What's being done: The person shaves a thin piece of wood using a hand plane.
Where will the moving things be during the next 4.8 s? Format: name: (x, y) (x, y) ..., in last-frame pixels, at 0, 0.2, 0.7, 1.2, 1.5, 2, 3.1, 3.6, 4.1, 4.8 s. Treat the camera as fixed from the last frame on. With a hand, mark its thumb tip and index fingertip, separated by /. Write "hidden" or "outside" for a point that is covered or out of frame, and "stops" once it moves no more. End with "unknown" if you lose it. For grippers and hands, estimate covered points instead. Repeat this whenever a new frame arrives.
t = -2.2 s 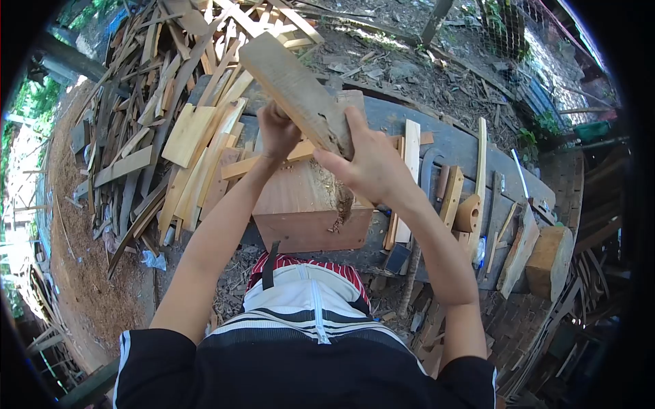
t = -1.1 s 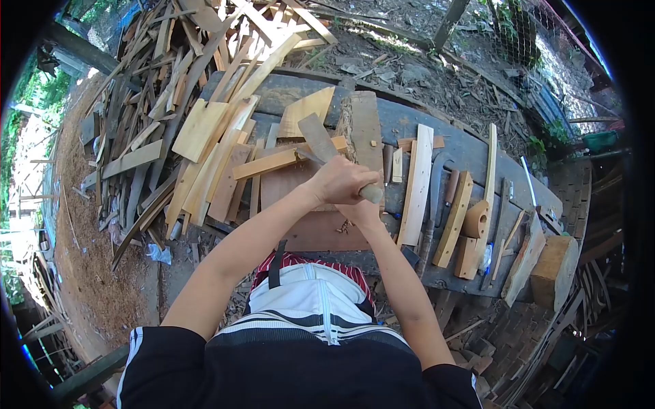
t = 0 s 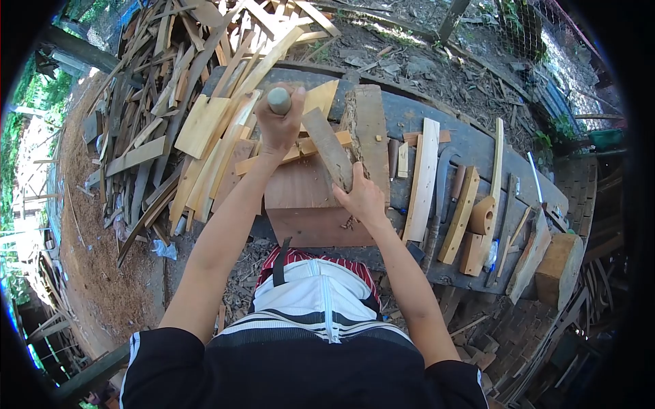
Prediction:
weathered wooden block mallet: (330, 150) (330, 150) (353, 68) (297, 97) (344, 124) (346, 162) (288, 62) (293, 74) (354, 113) (339, 144)
wood-handled chisel: (279, 110) (279, 110) (292, 109) (307, 116) (317, 121) (331, 126) (285, 110) (291, 114) (339, 130) (242, 119)
left hand: (300, 91)/(295, 104) (299, 92)/(296, 105) (311, 94)/(301, 103) (315, 104)/(304, 108) (336, 108)/(326, 115) (348, 122)/(343, 122) (305, 98)/(298, 102) (316, 107)/(309, 109) (352, 127)/(346, 123) (267, 102)/(261, 109)
right hand: (335, 188)/(356, 171) (336, 188)/(355, 171) (333, 134)/(363, 93) (326, 159)/(351, 130) (345, 156)/(366, 141) (343, 178)/(362, 160) (314, 142)/(342, 95) (331, 156)/(356, 118) (355, 152)/(372, 139) (344, 181)/(365, 162)

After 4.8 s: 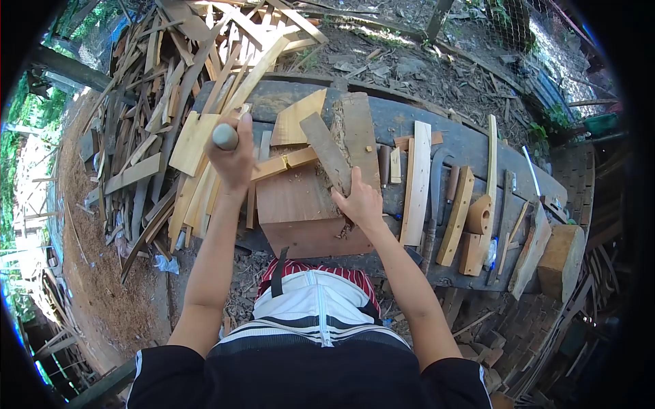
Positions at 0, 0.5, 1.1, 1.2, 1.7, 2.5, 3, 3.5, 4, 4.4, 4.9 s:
weathered wooden block mallet: (329, 155) (342, 156) (343, 170) stops
wood-handled chisel: (227, 141) (261, 180) (246, 191) (246, 192) (249, 190) (186, 188) (200, 183) (203, 183) stops
short notched wood strip: (285, 163) (302, 159) (292, 159) (292, 158) (292, 161) (200, 185) hidden hidden hidden hidden hidden
long pale wooden slat: (491, 176) (491, 176) (494, 184) (490, 182) (492, 187) (299, 149) (237, 179) (223, 200) (181, 186) (158, 181) (144, 193)
hooked machete: (433, 213) (433, 213) (433, 213) (433, 213) (433, 213) (433, 213) (433, 213) (433, 213) (433, 213) (453, 243) (455, 234)
left hand: (251, 122)/(246, 130) (279, 185)/(268, 174) (262, 198)/(257, 179) (262, 198)/(257, 179) (266, 197)/(260, 182) (192, 195)/(185, 191) (187, 166)/(201, 156) (138, 168)/(177, 135) (81, 191)/(100, 182) (62, 183)/(84, 180) (54, 246)/(87, 180)
right hand: (335, 193)/(355, 172) (339, 194)/(356, 184) (495, 231)/(502, 226) (487, 231)/(494, 229) (486, 232)/(494, 228) (364, 235)/(368, 218) (293, 246)/(302, 216) (275, 254)/(278, 222) (413, 222)/(412, 221) (426, 233)/(435, 226) (430, 231)/(440, 224)

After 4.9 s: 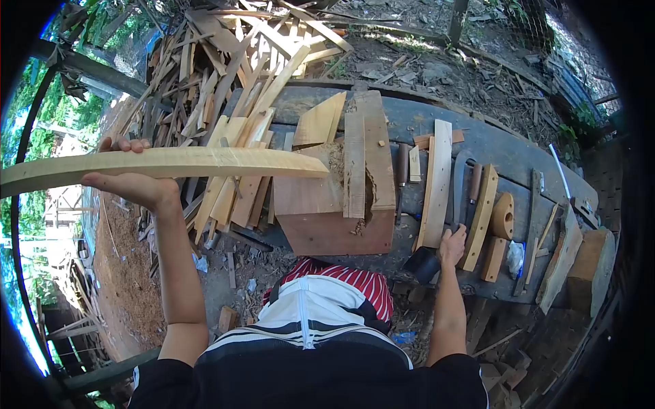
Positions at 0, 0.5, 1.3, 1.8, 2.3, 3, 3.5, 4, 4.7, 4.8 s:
long pale wooden slat: (159, 164) (151, 154) (146, 165) (146, 164) (155, 155) (149, 158) (162, 154) (153, 149) (161, 145) (160, 148)
hooked machete: (455, 215) (397, 196) (249, 186) (251, 180) (260, 175) (263, 170) (284, 175) (293, 183) (311, 185) (314, 177)
left hand: (78, 187)/(114, 147) (94, 146)/(116, 144) (95, 160)/(122, 154) (98, 154)/(117, 153) (98, 145)/(117, 145) (99, 146)/(121, 149) (100, 140)/(121, 145) (105, 132)/(125, 135) (96, 135)/(123, 132) (98, 138)/(124, 135)
right hand: (450, 232)/(461, 225) (394, 227)/(406, 202) (285, 238)/(276, 198) (277, 229)/(271, 191) (281, 225)/(281, 184) (293, 223)/(286, 185) (302, 224)/(302, 185) (305, 223)/(306, 186) (319, 220)/(322, 188) (326, 218)/(329, 186)

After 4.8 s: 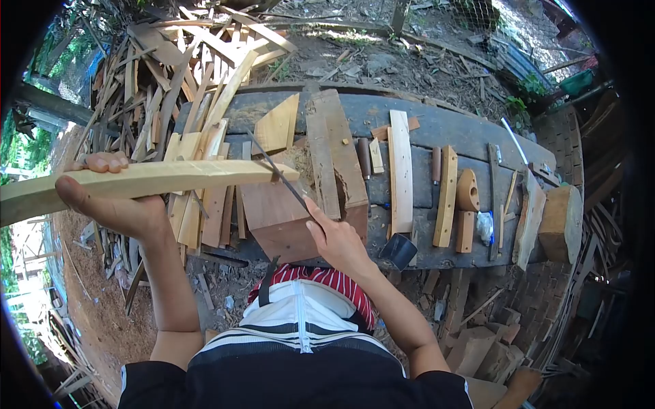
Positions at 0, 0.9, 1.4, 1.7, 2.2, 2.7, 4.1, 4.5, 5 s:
long pale wooden slat: (133, 181) (143, 171) (129, 196) (133, 198) (136, 180) (122, 203) (111, 203) (114, 199) (120, 193)
hooked machete: (290, 186) (301, 186) (308, 195) (306, 189) (310, 191) (307, 204) (183, 192) (199, 186) (220, 179)
left hand: (60, 180)/(88, 171) (62, 163)/(88, 153) (42, 225)/(67, 185) (44, 232)/(67, 192) (56, 172)/(77, 162) (56, 226)/(42, 199) (56, 202)/(47, 182) (60, 203)/(49, 181) (58, 204)/(48, 175)
right hand: (310, 225)/(307, 193) (318, 225)/(318, 200) (327, 228)/(320, 208) (325, 218)/(326, 194) (325, 229)/(329, 205) (337, 244)/(335, 221) (243, 249)/(231, 212) (253, 236)/(238, 200) (265, 222)/(251, 186)

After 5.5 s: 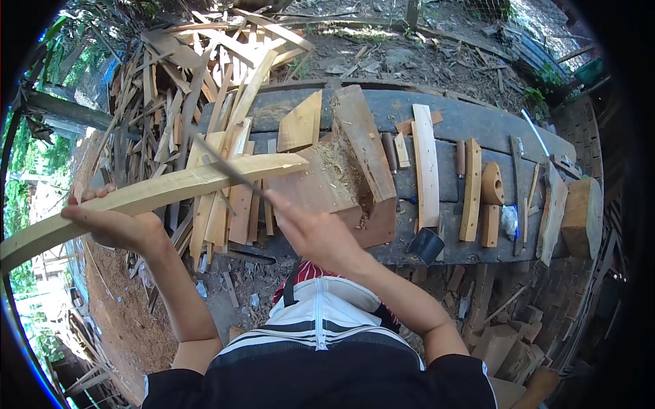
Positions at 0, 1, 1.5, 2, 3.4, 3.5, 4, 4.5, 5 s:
long pale wooden slat: (138, 197) (139, 205) (128, 204) (127, 200) (133, 126) (141, 123) (133, 124) (134, 126) (134, 136)
hooked machete: (241, 178) (204, 204) (210, 191) (232, 192) (225, 130) (227, 129) (237, 115) (249, 109) (251, 121)
left hand: (66, 204)/(83, 185) (66, 211)/(93, 200) (71, 201)/(93, 205) (67, 196)/(86, 201) (89, 95)/(82, 110) (92, 101)/(88, 115) (85, 98)/(93, 110) (87, 97)/(89, 108) (79, 111)/(79, 109)
right hand: (285, 226)/(274, 191) (275, 258)/(259, 211) (271, 255)/(250, 213) (280, 242)/(267, 198) (274, 211)/(256, 152) (283, 207)/(265, 150) (296, 205)/(282, 160) (291, 209)/(272, 150) (309, 204)/(288, 153)

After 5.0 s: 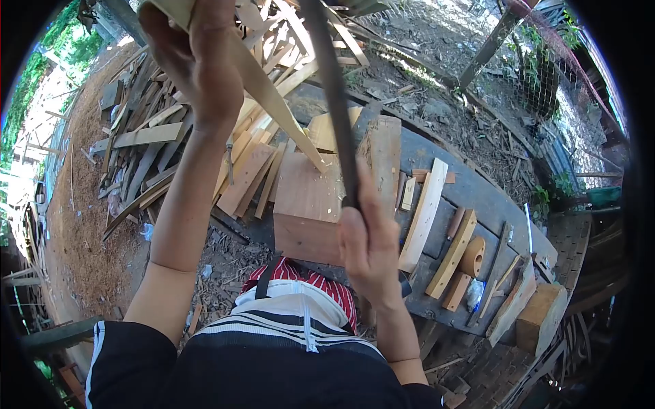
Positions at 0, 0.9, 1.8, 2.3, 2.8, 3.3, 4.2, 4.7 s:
long pale wooden slat: (241, 59) (235, 69) (234, 67) (252, 66) (246, 60) (261, 63) (269, 73) (275, 73)
hooked machete: (339, 112) (340, 115) (312, 114) (344, 127) (326, 112) (352, 110) (342, 124) (354, 122)
left hand: outside outside/(178, 5) outside/(183, 14) outside/(200, 3) outside/(192, 6) outside outside outside
right hand: (352, 211)/(359, 159) (351, 216)/(357, 158) (341, 207)/(338, 166) (363, 203)/(360, 169) (353, 205)/(349, 159) (362, 203)/(362, 153) (365, 209)/(360, 165) (369, 206)/(365, 167)

